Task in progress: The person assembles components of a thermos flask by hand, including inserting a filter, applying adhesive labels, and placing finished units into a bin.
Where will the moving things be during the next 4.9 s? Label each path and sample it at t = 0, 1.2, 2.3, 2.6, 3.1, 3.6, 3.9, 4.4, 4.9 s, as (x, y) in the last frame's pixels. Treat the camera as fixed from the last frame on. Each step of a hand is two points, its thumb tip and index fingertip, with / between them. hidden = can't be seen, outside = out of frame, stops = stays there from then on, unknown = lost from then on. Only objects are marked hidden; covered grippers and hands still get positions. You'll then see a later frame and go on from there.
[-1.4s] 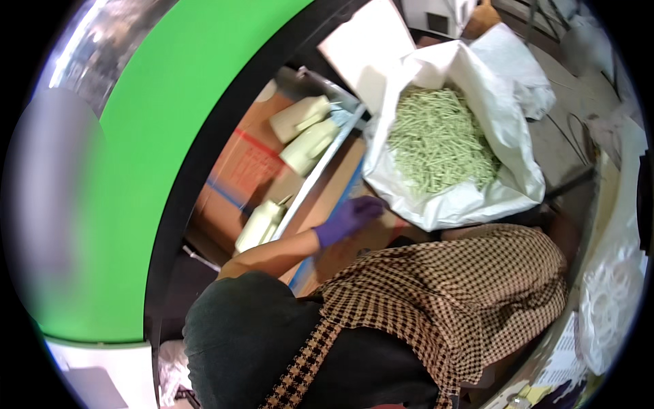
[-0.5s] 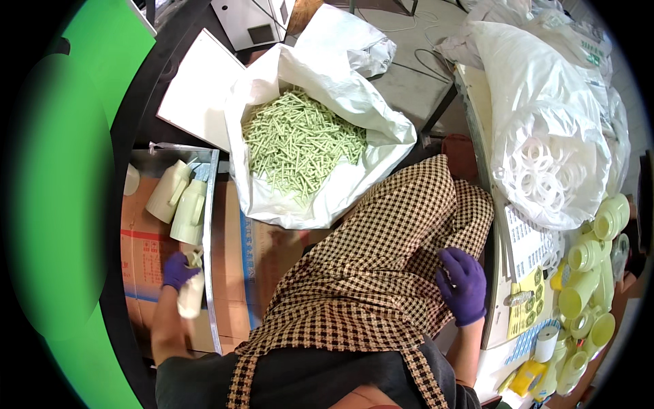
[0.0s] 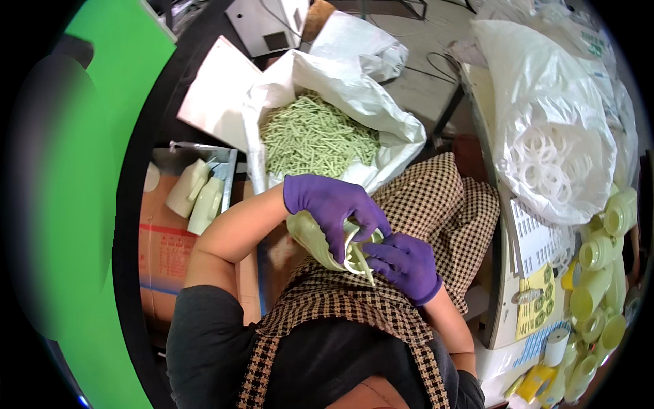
pale green thermos shell: (325, 241) (360, 205) (368, 189) (368, 188) (372, 185) (447, 201) (442, 232) (440, 233) (430, 238)
translucent white gasket ring: hidden hidden (529, 249) (378, 216) hidden hidden hidden hidden hidden
small blue and white label: hidden hidden hidden hidden hidden hidden hidden (521, 309) (473, 215)
left hand: (333, 259)/(353, 242) (373, 229)/(367, 194) (368, 221)/(357, 170) (377, 228)/(365, 160) (389, 235)/(393, 188) (399, 265)/(417, 244) (391, 293)/(407, 299) (396, 288)/(406, 306) (399, 270)/(409, 296)
right hand: (367, 268)/(363, 242) (351, 250)/(355, 231) (518, 256)/(523, 256) (383, 236)/(374, 215) (375, 226)/(376, 220) (467, 305)/(478, 291) (505, 363)/(516, 362) (522, 316)/(524, 315) (483, 212)/(483, 214)

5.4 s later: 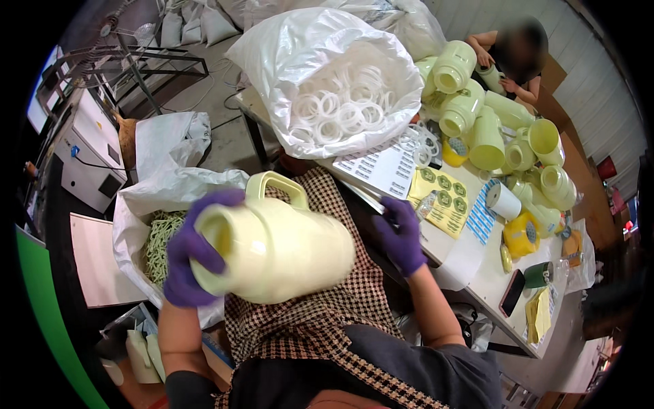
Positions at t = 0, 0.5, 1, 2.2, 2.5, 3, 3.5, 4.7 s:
pale green thermos shell: (278, 248) (301, 255) (303, 250) (303, 250) (303, 250) (311, 255) (307, 258) (307, 251)
green flower-shaped sticker: hidden hidden (456, 187) (332, 251) (316, 251) (317, 255) hidden hidden
small knife with wrapped handle: (426, 206) (427, 198) hidden hidden hidden hidden (359, 262) (349, 283)
left hand: (246, 291)/(236, 267) (276, 205)/(284, 203) (419, 222)/(424, 205) (279, 207)/(281, 180) (256, 244)/(252, 218) (291, 195)/(295, 181) (312, 190)/(298, 196) (284, 318)/(276, 325)
right hand: (375, 217)/(382, 200) (414, 204)/(432, 192) (452, 200)/(453, 187) (346, 272)/(339, 253) (332, 274)/(321, 256) (345, 294)/(328, 259) (359, 269)/(353, 248) (333, 287)/(339, 251)

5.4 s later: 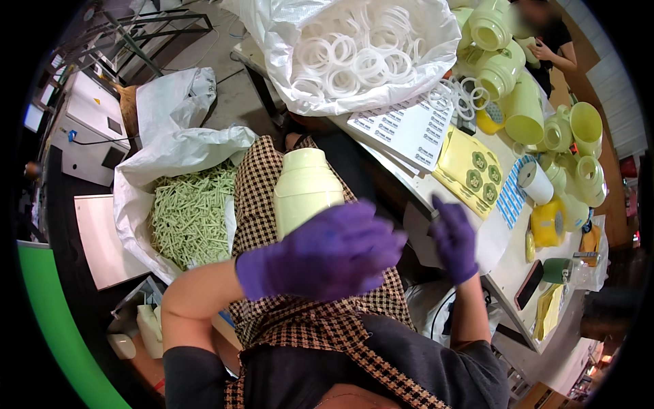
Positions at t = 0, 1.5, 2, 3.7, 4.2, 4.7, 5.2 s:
pale green thermos shell: (308, 199) (296, 237) (303, 234) hidden hidden hidden hidden
pale green thermos shell: (195, 369) (195, 369) (195, 369) (195, 369) (193, 371) (251, 243) (266, 232)
pale green plastic sprue: hidden hidden hidden (171, 358) (222, 311) (378, 163) (414, 207)
left hand: (379, 277)/(392, 255) (291, 175)/(296, 151) (314, 200)/(303, 150) (216, 382)/(217, 377) (202, 372)/(205, 365) (257, 302)/(253, 281) (213, 255)/(229, 254)
right hand: (425, 226)/(432, 194) (337, 233)/(317, 221) (344, 229)/(325, 216) (449, 116)/(445, 104) (333, 176)/(319, 171) (354, 198)/(325, 169) (377, 240)/(377, 187)

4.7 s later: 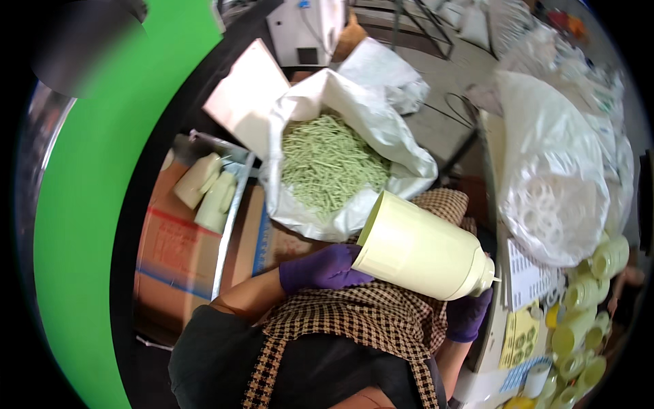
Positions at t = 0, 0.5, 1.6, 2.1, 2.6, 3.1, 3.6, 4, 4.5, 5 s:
pale green thermos shell: (421, 248) (443, 255) (426, 239) (378, 243) (373, 230) (386, 180) (409, 224) (401, 214) (388, 212) (380, 205)
translucent white gasket ring: hidden hidden hidden hidden hidden hidden hidden (412, 251) (428, 236) hidden
pale green plastic sprue: (496, 279) (484, 323) (497, 272) (379, 264) hidden hidden hidden hidden hidden hidden
left hand: (366, 281)/(379, 267) (391, 226)/(394, 236) (372, 244)/(392, 210) (371, 273)/(379, 182) (384, 282)/(400, 239) (346, 189)/(344, 159) (365, 245)/(356, 231) (380, 240)/(379, 191) (380, 247)/(386, 178) (388, 258)/(415, 203)
right hand: (489, 287)/(482, 254) (474, 320)/(489, 292) (490, 263)/(484, 241) (372, 268)/(391, 220) (370, 282)/(378, 261) (449, 277)/(461, 253) (545, 288)/(547, 284) (424, 264)/(426, 249) (411, 253)/(418, 244) (396, 244)/(394, 239)

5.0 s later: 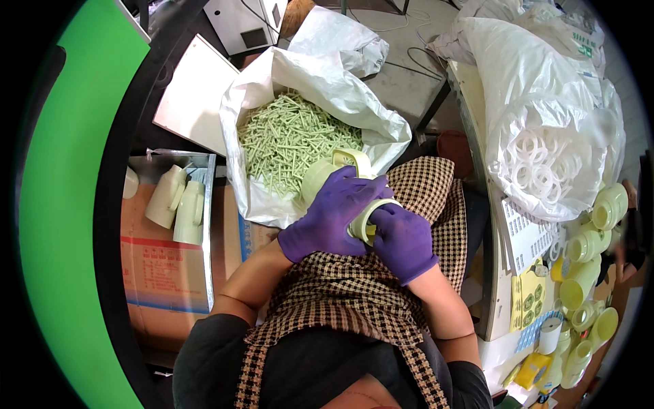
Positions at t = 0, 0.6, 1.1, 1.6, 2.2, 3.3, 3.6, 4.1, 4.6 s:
pale green thermos shell: (345, 194) (371, 192) (423, 230) (418, 223) (423, 229) (456, 249) (435, 246) (440, 240) (440, 240)
small blue and white label: hidden hidden hidden (506, 341) (512, 315) hidden hidden hidden hidden
small knife with wrapped handle: (539, 270) (539, 270) (539, 270) (539, 270) (539, 270) (539, 270) (536, 268) (555, 283) (525, 315)
left hand: (370, 244)/(388, 180) (389, 245)/(404, 209) (389, 301)/(411, 304) (380, 290)/(399, 299) (390, 288)/(410, 311) (445, 240)/(471, 196) (451, 182)/(454, 188) (505, 264)/(523, 269) (500, 305)/(517, 303)
right hand: (376, 228)/(372, 222) (383, 260)/(382, 243) (511, 335)/(523, 333) (502, 342)/(507, 342) (511, 318)/(515, 317) (499, 264)/(510, 257) (535, 278)/(539, 267) (546, 290)/(559, 280) (517, 317)/(533, 308)

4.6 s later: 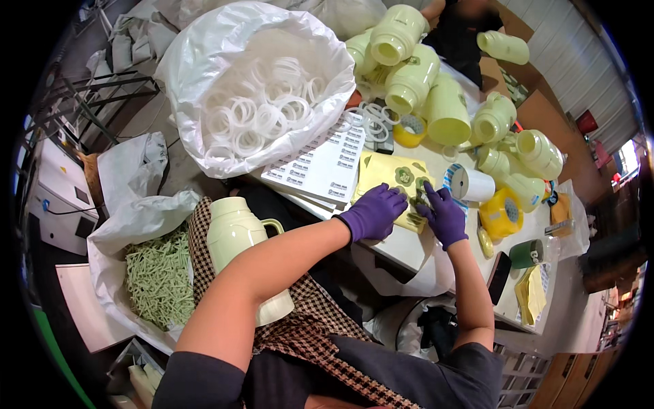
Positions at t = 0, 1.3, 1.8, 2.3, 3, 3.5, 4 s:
pale green thermos shell: (245, 256) (245, 256) (248, 271) (250, 263) (253, 281) stops
green flower-shaped sticker: (424, 185) (260, 267) (255, 267) (250, 267) hidden hidden hidden
small black logo label: hidden hidden hidden hidden hidden (341, 186) (245, 255)
small knife with wrapped handle: (424, 198) hidden hidden (329, 278) (351, 196) hidden hidden
left hand: (389, 222)/(404, 201) (192, 242)/(195, 224) (260, 248)/(255, 220) (222, 214)/(224, 192) (302, 203)/(314, 183) (321, 208)/(331, 193) (204, 225)/(205, 202)
right hand: (419, 208)/(425, 185) (282, 280)/(261, 271) (279, 291)/(260, 277) (328, 286)/(319, 261) (352, 201)/(354, 196) (355, 191)/(354, 185) (270, 265)/(247, 251)

